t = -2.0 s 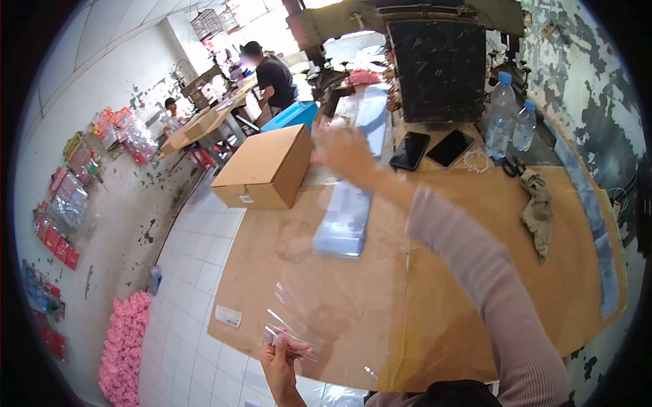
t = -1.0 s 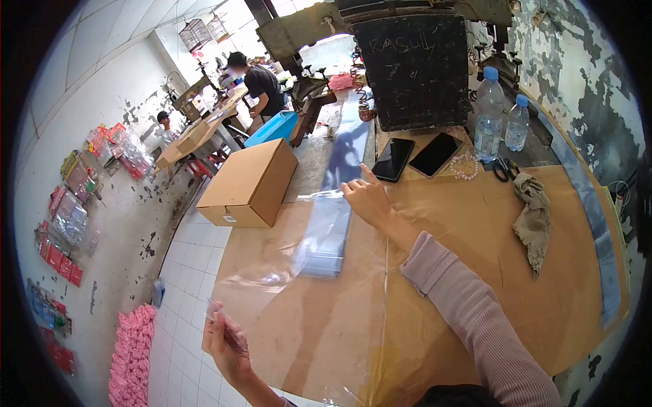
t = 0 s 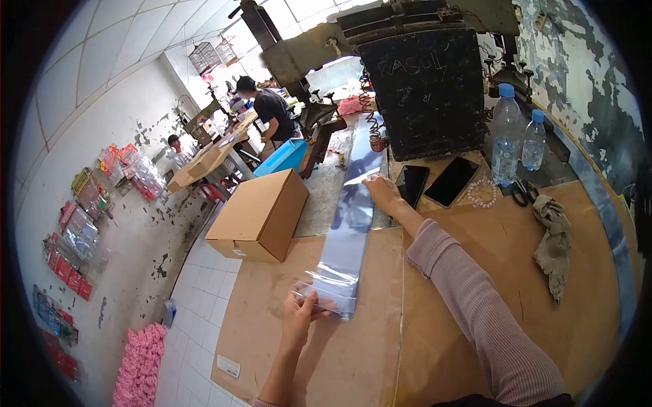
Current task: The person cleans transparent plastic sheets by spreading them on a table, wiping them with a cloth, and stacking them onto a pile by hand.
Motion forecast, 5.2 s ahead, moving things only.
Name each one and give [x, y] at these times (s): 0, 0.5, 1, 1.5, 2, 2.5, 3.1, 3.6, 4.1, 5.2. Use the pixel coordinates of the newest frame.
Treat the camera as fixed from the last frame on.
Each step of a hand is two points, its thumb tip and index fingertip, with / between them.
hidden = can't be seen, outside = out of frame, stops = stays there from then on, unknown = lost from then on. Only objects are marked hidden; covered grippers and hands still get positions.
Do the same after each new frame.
long transparent plastic sheet: hidden hidden hidden [613, 229] [605, 253] [510, 320] [517, 322] [534, 304] [524, 317] [462, 378]
gray-beige cloth: [552, 242] [552, 242] [552, 242] [552, 242] [552, 242] [553, 253] [602, 155] [439, 364] [487, 317] [606, 239]
left hand: [314, 289]/[309, 281] [323, 295]/[290, 279] [287, 295]/[273, 282] [284, 296]/[276, 285] [382, 348]/[374, 327] [423, 389]/[423, 364] [417, 392]/[411, 382] [414, 384]/[406, 395] [386, 397]/outside [254, 404]/[238, 384]
right hand: [368, 185]/[364, 182] [377, 191]/[359, 173] [518, 254]/[518, 226] unknown

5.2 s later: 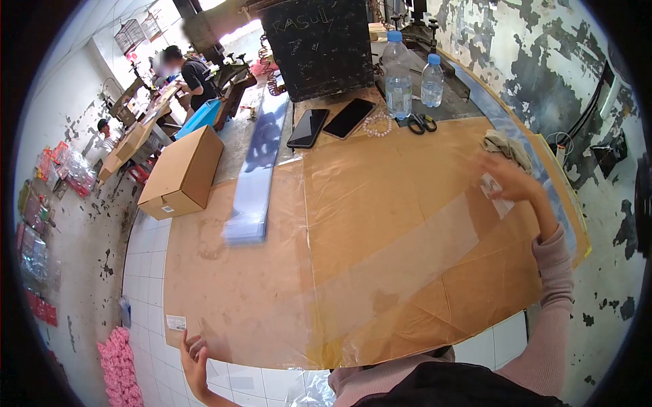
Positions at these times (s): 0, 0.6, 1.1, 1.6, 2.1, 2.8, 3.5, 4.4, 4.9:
long transparent plastic sheet: [372, 280] [386, 231] [387, 229] [406, 213] [388, 233] [327, 264] hidden [239, 189] [244, 161]
gray-beige cloth: [506, 151] [506, 151] [472, 165] [299, 305] [452, 158] [475, 150] stops
left hand: [202, 347]/[185, 331] [268, 342]/[274, 344] [305, 339]/[304, 338] [301, 339]/[301, 337] [259, 356]/[261, 355] [202, 379]/[199, 375] unknown
right hand: [494, 189]/[474, 157] [501, 116]/[508, 91] [478, 143]/[467, 100] [315, 334]/[303, 317] [451, 159]/[445, 151] [455, 157]/[457, 139] unknown

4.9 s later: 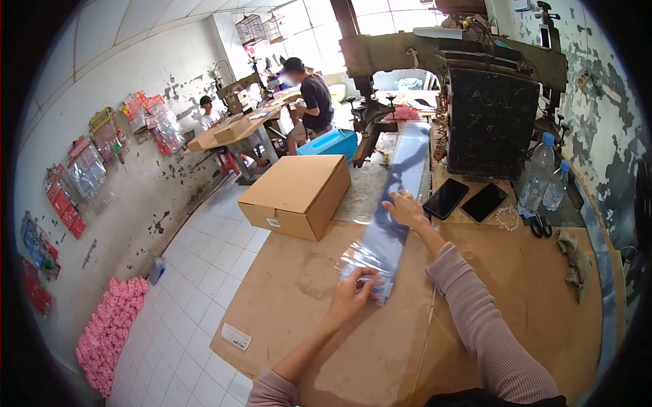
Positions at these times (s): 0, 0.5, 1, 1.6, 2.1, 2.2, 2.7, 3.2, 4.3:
long transparent plastic sheet: [391, 216] [391, 219] [412, 228] hidden hidden hidden hidden hidden hidden
long transparent plastic sheet: hidden hidden hidden [606, 276] [613, 287] [618, 285] [565, 313] [526, 329] [533, 312]
gray-beige cloth: [575, 261] [575, 261] [575, 261] [575, 261] [575, 261] [575, 261] [575, 261] [568, 258] [484, 321]
left hand: [372, 281]/[374, 271] [382, 290]/[372, 262] [375, 294]/[365, 275] [354, 282]/[345, 272] [367, 288]/[353, 282] [356, 289]/[352, 282] [471, 368]/[471, 349] [445, 359]/[444, 359] [413, 370]/[404, 384]
right hand: [383, 204]/[391, 193] [390, 215]/[398, 203] [438, 294]/[431, 271] unknown

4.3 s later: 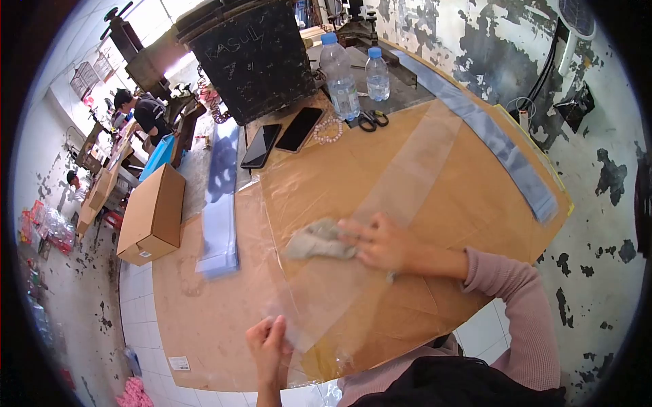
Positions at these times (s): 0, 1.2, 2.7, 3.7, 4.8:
long transparent plastic sheet: [385, 209] [347, 251] [325, 217] [343, 227] [364, 225]
gray-beige cloth: [331, 242] [471, 112] [470, 137] [269, 353] [293, 362]
left hand: [279, 320]/[282, 336] [202, 371]/[200, 368] [281, 367]/[280, 364] [292, 349]/[267, 340] [307, 373]/[289, 370]
right hand: [361, 254]/[347, 240] [477, 99]/[475, 89] [459, 122]/[455, 107] [282, 353]/[271, 343] [317, 376]/[286, 367]

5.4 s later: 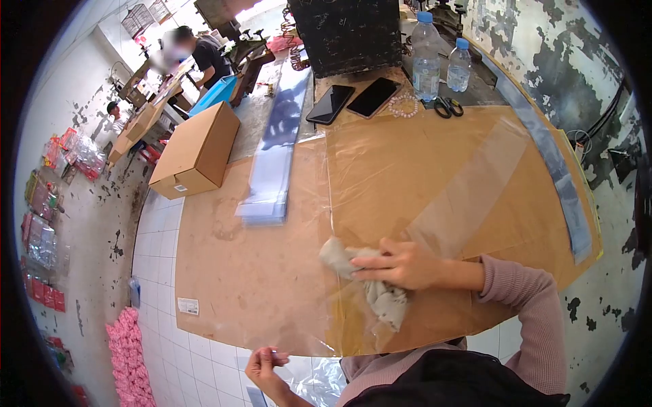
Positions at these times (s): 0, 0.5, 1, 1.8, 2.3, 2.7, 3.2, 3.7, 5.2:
long transparent plastic sheet: [423, 239] [408, 260] [393, 275] [369, 285] [252, 248] [253, 205] [261, 157] [270, 136] hidden
gray-beige cloth: [369, 280] [489, 205] [473, 177] [534, 162] stops
left hand: [262, 346]/[274, 351] [237, 325]/[249, 333] [196, 363]/[203, 364] [201, 372]/[205, 375] outside [239, 309]/[238, 304] [216, 243]/[211, 232] [252, 208]/[247, 208] [243, 215]/[243, 209]
right hand: [384, 275]/[363, 273] [497, 201]/[485, 186] [478, 200]/[472, 182] [494, 191]/[499, 170] [268, 67]/[270, 60] [252, 167]/[258, 142] [282, 146]/[289, 128] [271, 147]/[283, 135] [589, 222]/[593, 222]

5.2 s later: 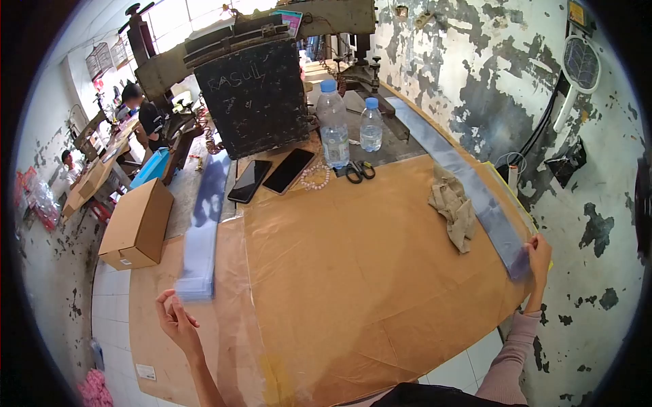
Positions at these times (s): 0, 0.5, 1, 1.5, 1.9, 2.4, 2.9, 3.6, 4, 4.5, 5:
long transparent plastic sheet: [471, 185] [385, 242] [333, 284] [349, 276] [347, 267] [329, 289] [317, 307] [294, 319] [281, 327] [301, 299] [294, 302]
gray-beige cloth: [452, 208] [452, 208] [450, 209] [274, 333] [254, 340] [306, 289] [399, 220] [412, 246] [412, 246] [423, 220] [174, 338]
left hand: [172, 297]/[172, 292] [294, 328]/[290, 308] [260, 362]/[252, 351] [254, 362]/[240, 350] [260, 363]/[232, 346] [220, 388]/[189, 372] [166, 405]/[156, 401] [165, 390]/[159, 387] [139, 392]/[140, 391] [204, 395]/[210, 386] [207, 374]/[190, 363]
right hand: [528, 243]/[532, 242] [394, 297]/[381, 287] [455, 204]/[464, 185] [315, 351]/[305, 324] [264, 379]/[249, 360] [316, 289]/[303, 282] [414, 198]/[411, 190] [419, 231]/[394, 209] [432, 191]/[429, 183] [441, 196]/[452, 179] [293, 267]/[294, 251]

